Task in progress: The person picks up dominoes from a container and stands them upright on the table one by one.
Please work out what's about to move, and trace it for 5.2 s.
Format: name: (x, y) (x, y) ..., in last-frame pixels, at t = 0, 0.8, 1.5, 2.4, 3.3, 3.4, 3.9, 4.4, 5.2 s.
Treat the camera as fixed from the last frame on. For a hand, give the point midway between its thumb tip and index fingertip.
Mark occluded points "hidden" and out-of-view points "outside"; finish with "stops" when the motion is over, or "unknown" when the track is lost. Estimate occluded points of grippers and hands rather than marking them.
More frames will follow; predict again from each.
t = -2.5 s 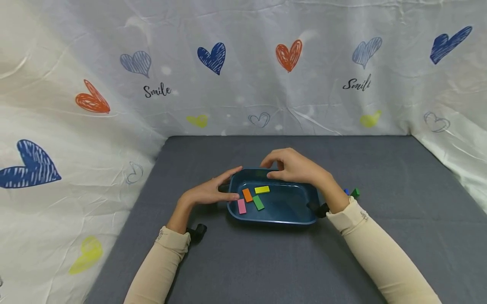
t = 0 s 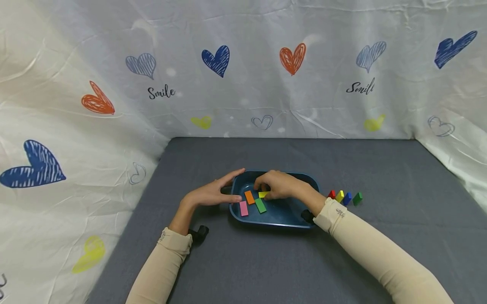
yellow domino: (263, 194) (266, 180) (311, 170) (372, 188) (366, 199) stops
right hand: (257, 195) (262, 182) (308, 171) (371, 187) (365, 199) (364, 200) (365, 198) (351, 174) (276, 191)

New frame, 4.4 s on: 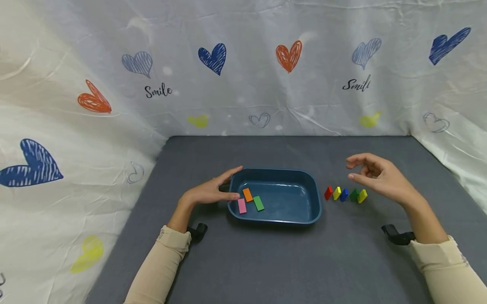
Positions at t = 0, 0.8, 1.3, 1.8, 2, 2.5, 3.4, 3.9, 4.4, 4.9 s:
light green domino: (259, 203) (259, 203) (259, 201) (260, 199) (259, 199) (259, 199) (260, 199) (260, 199) (259, 193) (290, 175)
right hand: (347, 171) (273, 188) (250, 201) (262, 197) (261, 196) (258, 197) (253, 202) (253, 201) (255, 195) (288, 178)

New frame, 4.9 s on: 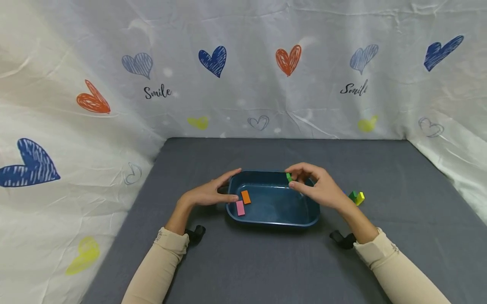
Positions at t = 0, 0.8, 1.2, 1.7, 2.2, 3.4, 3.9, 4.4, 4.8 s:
light green domino: (289, 177) (375, 169) (376, 187) (368, 197) (367, 197) hidden (368, 197) stops
right hand: (287, 180) (371, 169) (374, 187) (366, 195) (367, 197) (340, 175) (282, 186) (249, 193) (238, 201)

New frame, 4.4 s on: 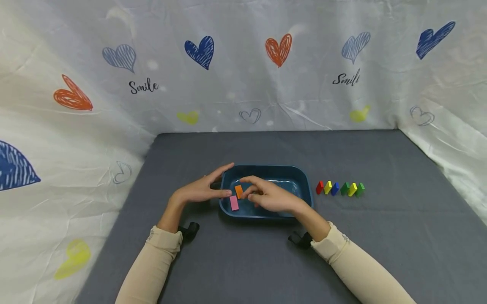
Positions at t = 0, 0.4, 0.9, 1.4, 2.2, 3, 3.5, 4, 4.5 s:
pink domino: (234, 203) (234, 203) (242, 201) (259, 197) (261, 192) stops
right hand: (242, 189) (230, 197) (238, 190) (257, 185) (262, 191) (264, 185) (258, 186) stops

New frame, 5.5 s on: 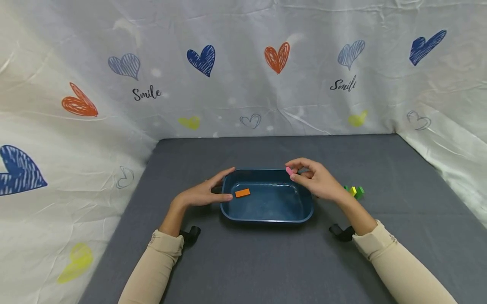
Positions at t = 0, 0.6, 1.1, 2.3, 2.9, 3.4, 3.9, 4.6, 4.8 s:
pink domino: (290, 171) (346, 162) (369, 174) (367, 191) stops
right hand: (288, 172) (343, 163) (366, 173) (368, 191) (368, 192) (366, 183) (325, 167) (259, 176) (248, 179)

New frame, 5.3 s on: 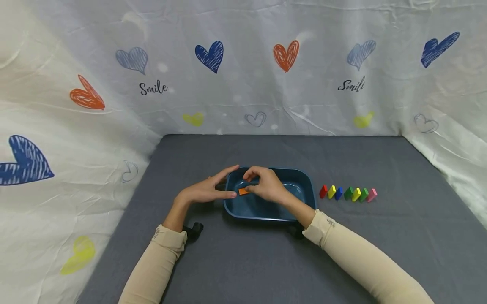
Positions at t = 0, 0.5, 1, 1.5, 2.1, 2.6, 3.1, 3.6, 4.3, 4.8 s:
orange domino: (245, 191) (245, 191) (245, 191) (246, 191) (251, 192) (252, 192) (251, 184) (267, 176) (313, 163) (344, 165)
right hand: (243, 185) (243, 190) (242, 189) (241, 190) (247, 191) (246, 192) (247, 184) (263, 177) (310, 163) (341, 165)

